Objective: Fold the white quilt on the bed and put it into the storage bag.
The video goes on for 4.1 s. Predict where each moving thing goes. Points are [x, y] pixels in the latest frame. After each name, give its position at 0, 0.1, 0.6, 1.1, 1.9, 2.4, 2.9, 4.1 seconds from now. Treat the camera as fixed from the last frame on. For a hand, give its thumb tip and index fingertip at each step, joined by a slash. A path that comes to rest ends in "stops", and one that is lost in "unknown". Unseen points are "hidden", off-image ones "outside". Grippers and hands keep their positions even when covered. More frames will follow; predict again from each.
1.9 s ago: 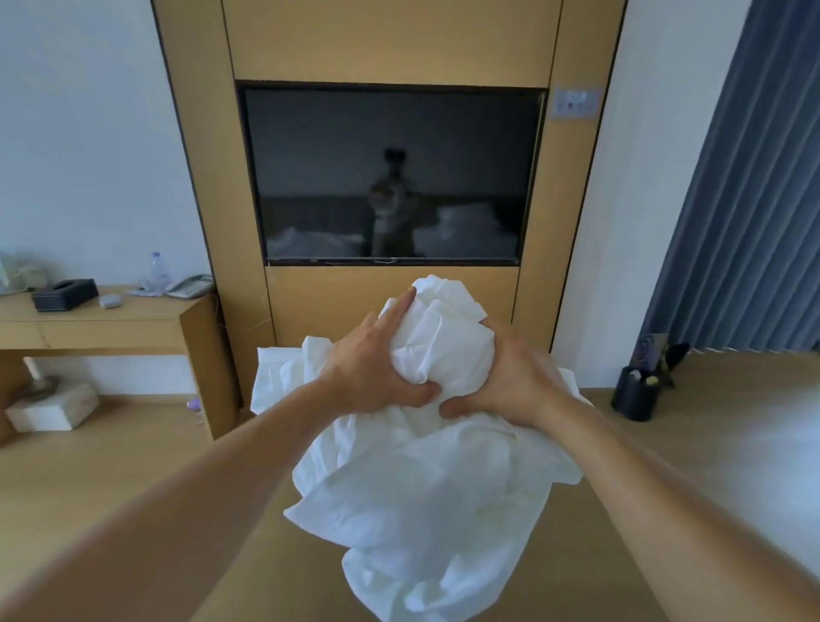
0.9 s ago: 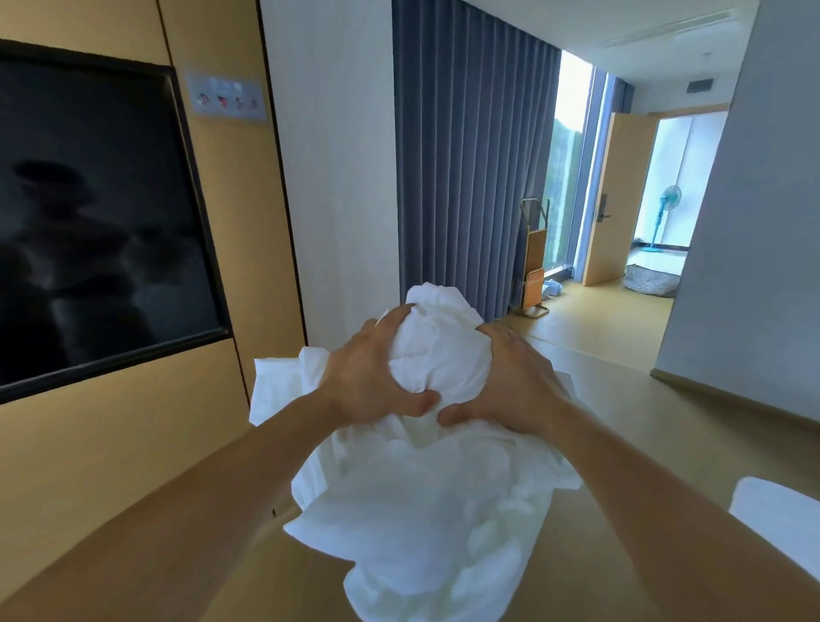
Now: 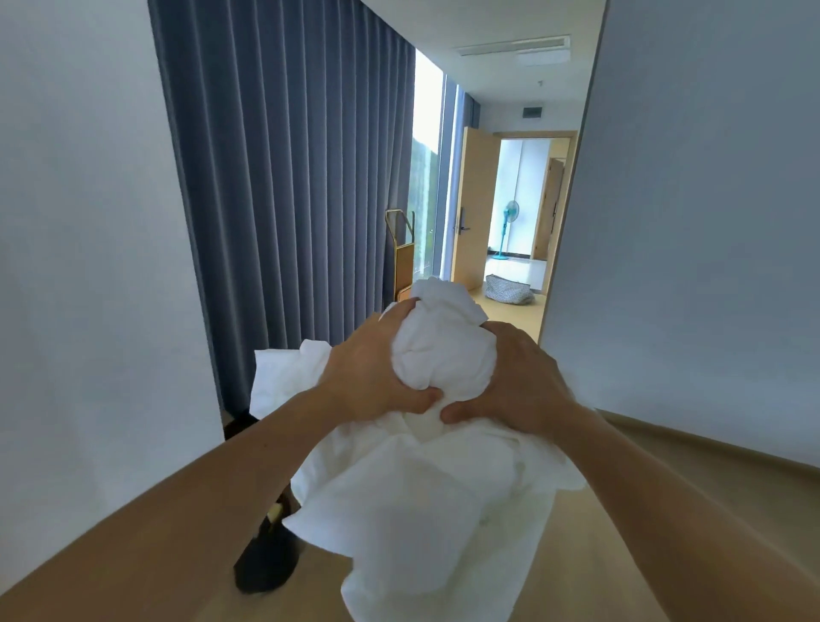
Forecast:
bundled white quilt cover: [429, 462] [446, 424] [475, 324] [459, 283] [468, 251] [462, 242] [470, 233] [489, 224]
left hand: [445, 397]/[415, 300] [460, 366]/[435, 286] [482, 290]/[465, 247] [466, 259]/[458, 228] [472, 236]/[464, 215] [465, 229]/[461, 212] [472, 222]/[468, 207] [492, 216]/[491, 205]
right hand: [435, 419]/[460, 334] [451, 384]/[472, 318] [478, 301]/[491, 264] [462, 266]/[473, 244] [470, 241]/[478, 225] [464, 233]/[472, 219] [471, 225]/[477, 215] [492, 220]/[498, 212]

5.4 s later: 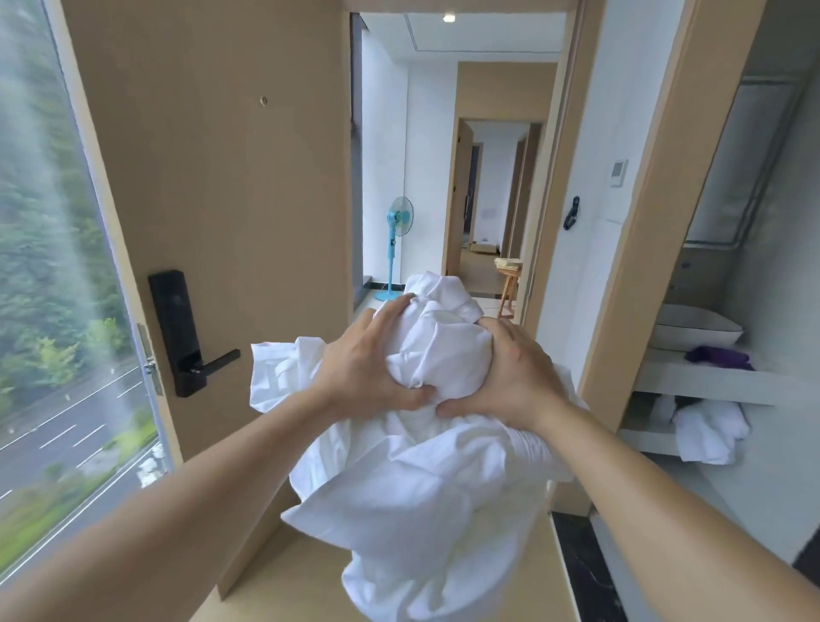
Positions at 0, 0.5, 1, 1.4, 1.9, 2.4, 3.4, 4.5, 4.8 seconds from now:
bundled white quilt cover: [427, 455] [430, 325] [447, 325] [447, 365] [426, 453] [413, 473] stops
houndstooth fabric storage bag: [375, 493] [375, 493] [375, 493] [375, 493] [375, 493] [422, 491] [426, 474] [426, 488] [425, 450]
left hand: [437, 394]/[412, 293] [437, 302]/[427, 253] [451, 314]/[446, 285] [448, 364]/[444, 343] [425, 454]/[426, 433] [386, 458]/[378, 453] [388, 436]/[383, 442] [399, 431]/[395, 438] [399, 394]/[395, 401]
right hand: [433, 414]/[466, 327] [435, 314]/[458, 274] [448, 323]/[464, 305] [445, 370]/[459, 361] [424, 456]/[440, 450] [413, 471]/[429, 464] [401, 475]/[421, 469] [476, 469]/[472, 471] [471, 423]/[468, 427]

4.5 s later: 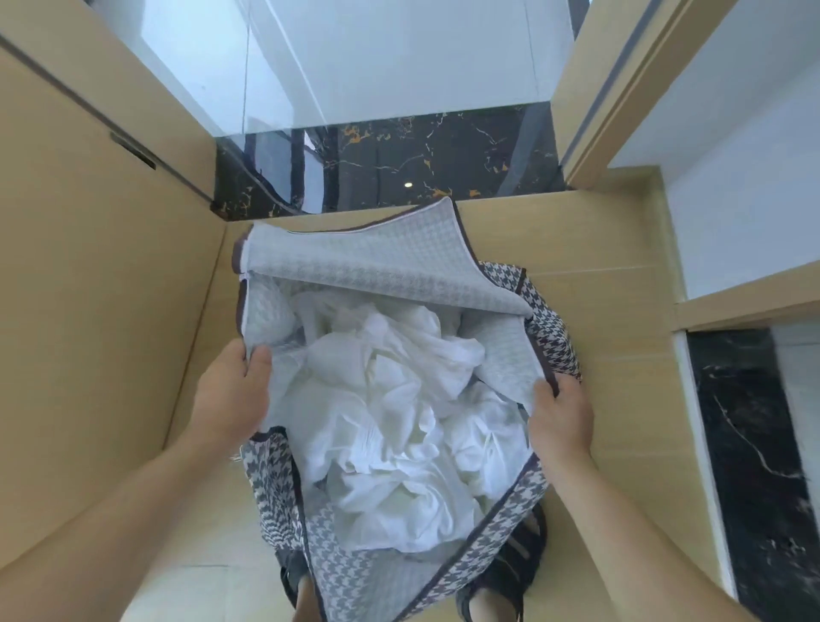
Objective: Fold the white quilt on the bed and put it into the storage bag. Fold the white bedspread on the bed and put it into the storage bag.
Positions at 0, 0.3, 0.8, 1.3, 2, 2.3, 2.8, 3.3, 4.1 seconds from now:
houndstooth fabric storage bag: [404, 410] [365, 440] [329, 476] [366, 448] [366, 448] [366, 448] [366, 448] hidden hidden
left hand: [262, 344]/[257, 375] [83, 319]/[81, 378] outside [40, 444]/outside unknown
right hand: [545, 380]/[535, 394] [593, 426]/[574, 469] [771, 485]/[720, 484] [572, 432]/[596, 349] unknown

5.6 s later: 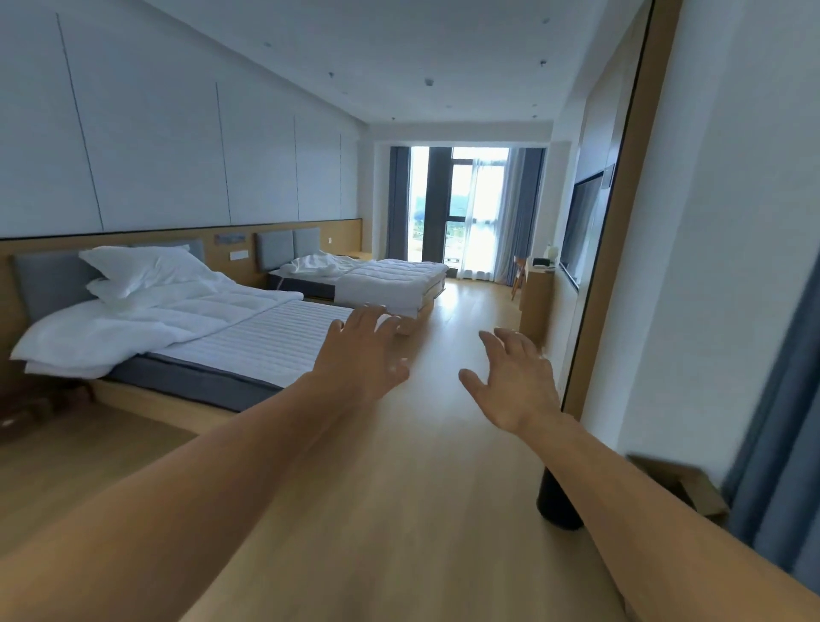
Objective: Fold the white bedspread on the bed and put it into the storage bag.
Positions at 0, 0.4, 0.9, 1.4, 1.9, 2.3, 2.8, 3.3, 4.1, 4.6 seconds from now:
left hand: [409, 356]/[398, 314] [408, 306]/[398, 279] [424, 270]/[419, 253] [431, 258]/[425, 245] [428, 245]/[423, 235] [434, 243]/[431, 234] [426, 241]/[422, 233] [420, 235]/[417, 228] [390, 230]/[385, 225] [360, 228]/[354, 224]
right hand: [465, 366]/[484, 328] [438, 309]/[447, 286] [442, 274]/[451, 260] [450, 258]/[454, 247] [441, 247]/[445, 239] [446, 245]/[449, 238] [437, 241]/[439, 235] [428, 235]/[430, 231] [397, 231]/[397, 227] [366, 230]/[364, 226]

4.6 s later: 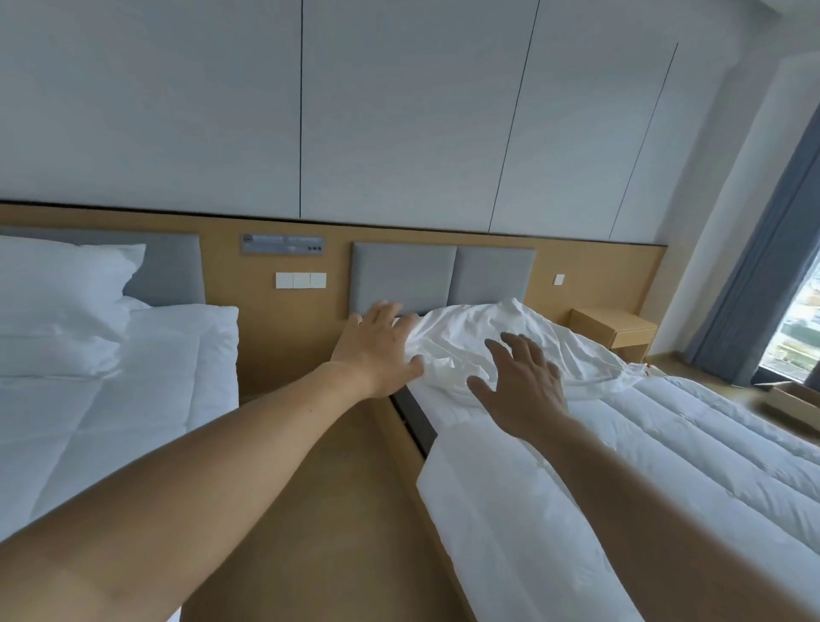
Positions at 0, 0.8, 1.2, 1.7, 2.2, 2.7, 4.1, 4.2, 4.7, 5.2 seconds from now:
wrinkled white bedspread: [506, 340] [506, 340] [506, 340] [506, 340] [506, 340] [473, 355] [481, 329] [481, 330] [481, 341] [491, 355]
left hand: [423, 351]/[413, 311] [375, 257]/[371, 242] [410, 258]/[411, 247] [432, 281]/[434, 276] [428, 325]/[434, 318] [421, 342]/[423, 332] [423, 335]/[420, 336] [431, 329]/[430, 325] [437, 330]/[422, 326] [453, 329]/[452, 329]
right hand: [472, 373]/[489, 335] [399, 268]/[409, 256] [425, 270]/[436, 262] [444, 291]/[455, 288] [438, 336]/[455, 341] [440, 367]/[462, 373] [426, 343]/[430, 346] [431, 339]/[443, 337] [446, 344]/[470, 355] [471, 353]/[481, 366]

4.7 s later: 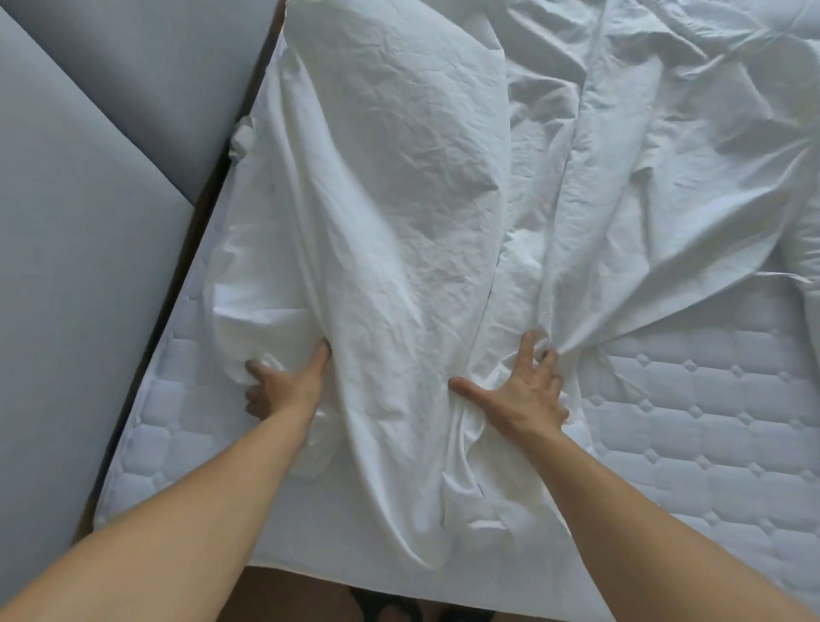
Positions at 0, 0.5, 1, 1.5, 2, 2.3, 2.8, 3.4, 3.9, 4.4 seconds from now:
wrinkled white bedspread: [455, 231] [482, 230] [518, 220] [518, 295] [507, 282] [503, 285] [522, 224] [520, 317] [515, 303] [504, 270]
left hand: [327, 341]/[247, 364] [374, 290]/[361, 291] [553, 307]/[547, 361] [482, 520]/[418, 446] [496, 423]/[403, 372] [492, 379]/[403, 378] [541, 312]/[514, 305] [515, 468]/[476, 408] [494, 458]/[439, 424] [470, 285]/[385, 246]
right hand: [450, 378]/[532, 331] [521, 318]/[568, 320] [608, 371]/[604, 338] [566, 555]/[634, 530] [538, 442]/[622, 374] [547, 422]/[643, 386] [631, 325]/[644, 297] [605, 495]/[649, 439] [547, 475]/[578, 438] [575, 320]/[662, 286]

